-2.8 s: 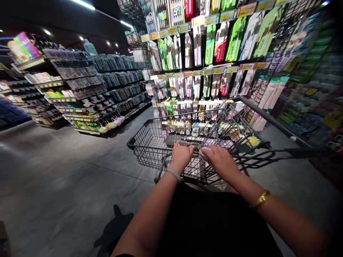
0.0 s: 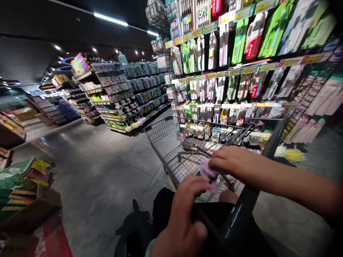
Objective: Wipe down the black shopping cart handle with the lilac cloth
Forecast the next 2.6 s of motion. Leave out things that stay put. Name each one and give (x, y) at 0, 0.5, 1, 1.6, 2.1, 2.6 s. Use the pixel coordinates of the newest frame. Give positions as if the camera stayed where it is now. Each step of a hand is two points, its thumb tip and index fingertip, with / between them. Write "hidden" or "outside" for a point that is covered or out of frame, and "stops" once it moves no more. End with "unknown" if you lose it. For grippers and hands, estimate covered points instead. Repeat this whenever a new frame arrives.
black wire shopping cart: (196, 153) (195, 156) (187, 158) (183, 152) (173, 154) (174, 152)
lilac cloth: (209, 175) (204, 172) (192, 166) (183, 162) (197, 160) (179, 183)
left hand: (203, 219)/(207, 184) (199, 233)/(192, 225) (162, 215)/(164, 218) (148, 190)/(155, 202) (135, 192)/(142, 207) (170, 210)/(165, 183)
right hand: (219, 171)/(212, 172) (213, 168)/(211, 173) (203, 159)/(197, 164) (191, 163)/(183, 166) (211, 163)/(198, 164) (182, 204)/(169, 194)

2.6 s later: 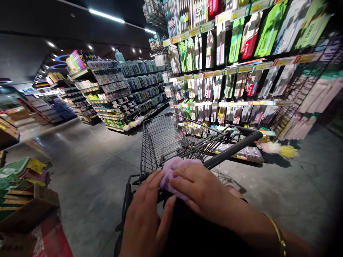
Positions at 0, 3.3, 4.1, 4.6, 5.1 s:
black wire shopping cart: (171, 146) (166, 162) (168, 162) (175, 159) (184, 155)
lilac cloth: (177, 175) (200, 237) (199, 157) (203, 158) (206, 160)
left hand: (168, 200)/(163, 175) (160, 235)/(169, 238) (151, 225)/(160, 229) (152, 213)/(156, 222) (133, 191)/(143, 200)
right hand: (179, 195)/(167, 185) (217, 234)/(216, 241) (203, 155)/(202, 158) (205, 155)/(207, 159) (208, 159)/(208, 162)

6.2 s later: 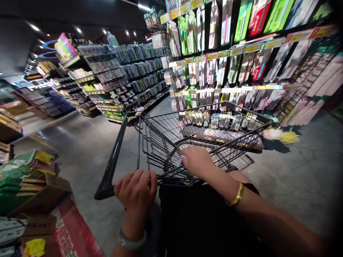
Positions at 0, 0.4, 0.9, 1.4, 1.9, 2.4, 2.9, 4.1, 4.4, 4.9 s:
black wire shopping cart: (190, 145) (190, 147) (177, 153) (174, 148) (185, 145) (196, 140) (193, 141) (192, 133) (193, 129) (193, 130)
lilac cloth: (183, 158) (185, 160) (180, 167) (179, 164) (177, 157) (187, 152) (207, 146) (247, 139) (221, 140) (242, 141)
left hand: (152, 171)/(150, 177) (149, 169)/(147, 179) (148, 167)/(146, 177) (147, 165)/(146, 174) (142, 153)/(141, 162) (170, 143)/(166, 152) (171, 145)/(168, 156) (168, 143)/(166, 148) (197, 131)/(191, 140) (206, 134)/(197, 145)
right hand: (184, 157)/(183, 158) (183, 161)/(183, 158) (181, 169)/(178, 162) (183, 169)/(175, 162) (183, 161)/(176, 152) (189, 157)/(184, 147) (206, 151)/(206, 142) (248, 140)/(247, 132) (220, 144)/(218, 136) (249, 141)/(247, 134)

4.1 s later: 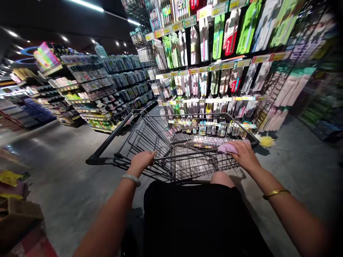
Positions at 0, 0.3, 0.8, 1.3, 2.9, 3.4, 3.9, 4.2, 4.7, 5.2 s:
black wire shopping cart: (177, 145) (177, 141) (178, 142) (179, 140) (176, 145) (170, 146) (167, 148) stops
lilac cloth: (227, 148) (204, 151) (223, 151) (218, 149) (166, 162) (168, 166) (169, 171) (168, 160) (177, 157) (192, 156)
left hand: (153, 157)/(151, 162) (180, 144)/(176, 152) (190, 145)/(183, 156) (189, 146)/(183, 156) (150, 152)/(150, 145) (151, 156)/(150, 163) stops
right hand: (228, 150)/(227, 142) (204, 155)/(201, 147) (229, 151)/(227, 144) (218, 153)/(216, 146) (155, 158)/(159, 157) unknown

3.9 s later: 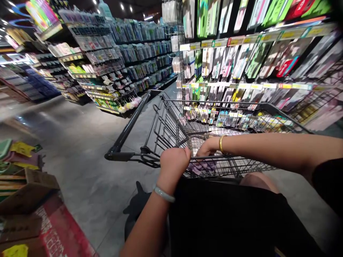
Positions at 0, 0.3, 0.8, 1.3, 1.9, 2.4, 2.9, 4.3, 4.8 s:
black wire shopping cart: (206, 139) (206, 138) (203, 138) (205, 138) (208, 135) (209, 134) (219, 133) (223, 131) (218, 127)
lilac cloth: (204, 166) (205, 155) (218, 152) (232, 152) (261, 145) (267, 151) (274, 153) (306, 141) (320, 144)
left hand: (186, 148)/(180, 155) (186, 148)/(179, 156) (185, 147)/(180, 156) (185, 147)/(179, 156) (183, 143)/(177, 153) (180, 138)/(176, 148) (199, 134)/(191, 144) (314, 140)/(302, 136) (327, 147)/(322, 144)
right hand: (198, 170)/(198, 167) (200, 160)/(196, 159) (216, 157)/(212, 157) (238, 153)/(230, 155) (265, 140)/(264, 143) (273, 150)/(268, 148) (279, 153)/(274, 151) (305, 130)/(294, 136) (313, 128)/(307, 125)

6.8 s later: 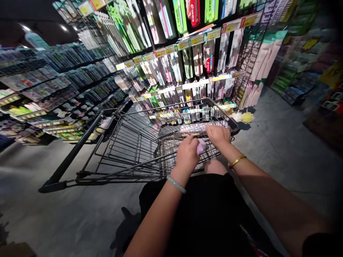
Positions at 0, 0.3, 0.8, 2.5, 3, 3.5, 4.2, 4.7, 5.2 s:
black wire shopping cart: (158, 145) (160, 143) (164, 142) (156, 148) (151, 148) (156, 147) (158, 146) stops
lilac cloth: (201, 146) (186, 145) (177, 155) (145, 167) (128, 172) (132, 174) (138, 171) (125, 160) (141, 171)
left hand: (198, 149)/(199, 146) (186, 149)/(187, 141) (179, 157)/(181, 149) (149, 170)/(149, 164) (133, 174)/(130, 168) (136, 174)/(134, 169) (142, 176)/(136, 162) (124, 163)/(124, 162) (141, 174)/(140, 168)
right hand: (208, 126)/(209, 132) (209, 128)/(212, 135) (210, 128)/(214, 134) (166, 148)/(176, 150) (146, 157)/(160, 157) (148, 156)/(159, 156) (146, 156)/(156, 158) stops

